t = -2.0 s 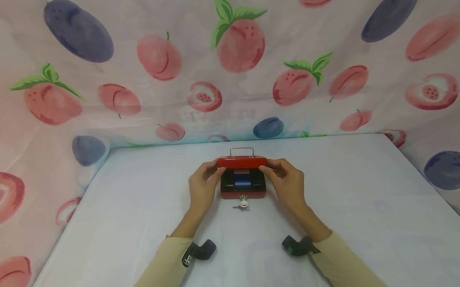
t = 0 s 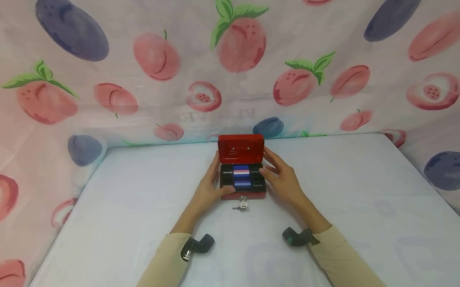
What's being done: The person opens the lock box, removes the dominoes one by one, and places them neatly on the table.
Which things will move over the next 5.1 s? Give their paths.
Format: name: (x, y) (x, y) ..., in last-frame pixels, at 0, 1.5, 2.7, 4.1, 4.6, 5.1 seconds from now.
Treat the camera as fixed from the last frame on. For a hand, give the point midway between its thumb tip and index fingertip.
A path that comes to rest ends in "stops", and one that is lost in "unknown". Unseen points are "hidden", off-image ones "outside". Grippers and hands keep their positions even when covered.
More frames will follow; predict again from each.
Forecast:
right hand: (262, 158) (247, 166) (244, 170) stops

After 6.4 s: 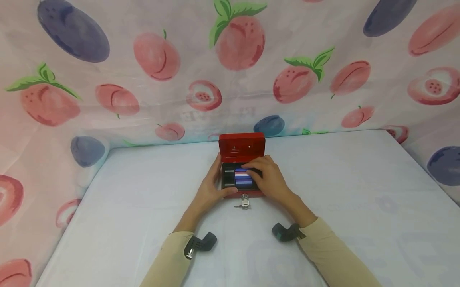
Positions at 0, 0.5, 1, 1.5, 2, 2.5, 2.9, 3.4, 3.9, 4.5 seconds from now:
blue domino: (242, 169) (245, 168) (254, 162) (267, 156) (273, 156) (279, 160) (278, 164) stops
right hand: (246, 170) (248, 166) (259, 159) (272, 154) (278, 153) (282, 156) (282, 159) (281, 162) stops

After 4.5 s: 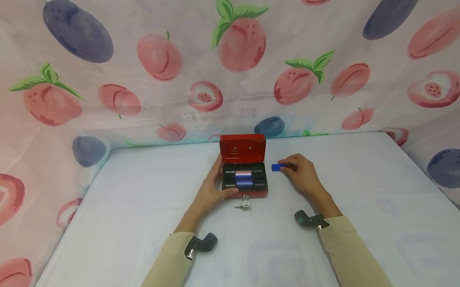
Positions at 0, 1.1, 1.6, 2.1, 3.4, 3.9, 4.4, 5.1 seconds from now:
right hand: (281, 166) (282, 165) (282, 164) (282, 164) (283, 164) (284, 159) (283, 156) (280, 156)

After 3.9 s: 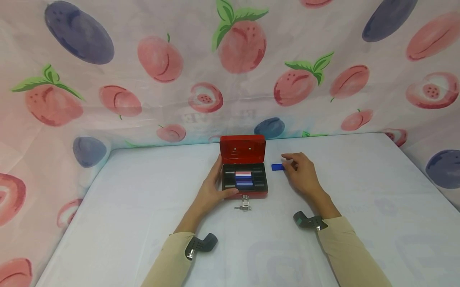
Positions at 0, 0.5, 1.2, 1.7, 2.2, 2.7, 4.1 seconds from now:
right hand: (284, 160) (283, 157) (280, 157) (271, 158) (256, 167) (248, 172) (244, 174)

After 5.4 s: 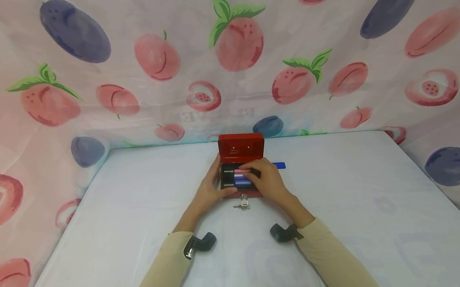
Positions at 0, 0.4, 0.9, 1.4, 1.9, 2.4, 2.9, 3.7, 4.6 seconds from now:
pink domino: (242, 171) (243, 171) (252, 164) (268, 155) (281, 153) (290, 152) (298, 155) (295, 163) (293, 164)
right hand: (243, 171) (244, 169) (253, 162) (269, 153) (283, 150) (293, 150) (300, 152) (298, 160) (296, 162)

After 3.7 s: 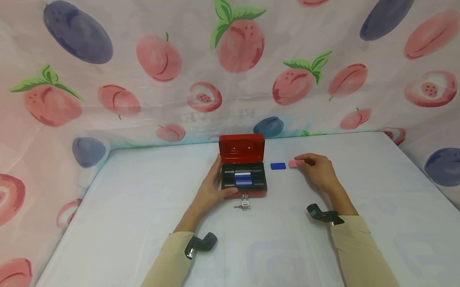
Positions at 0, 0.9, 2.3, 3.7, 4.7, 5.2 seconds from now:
right hand: (298, 161) (297, 163) (296, 162) (296, 159) (272, 155) (256, 164)

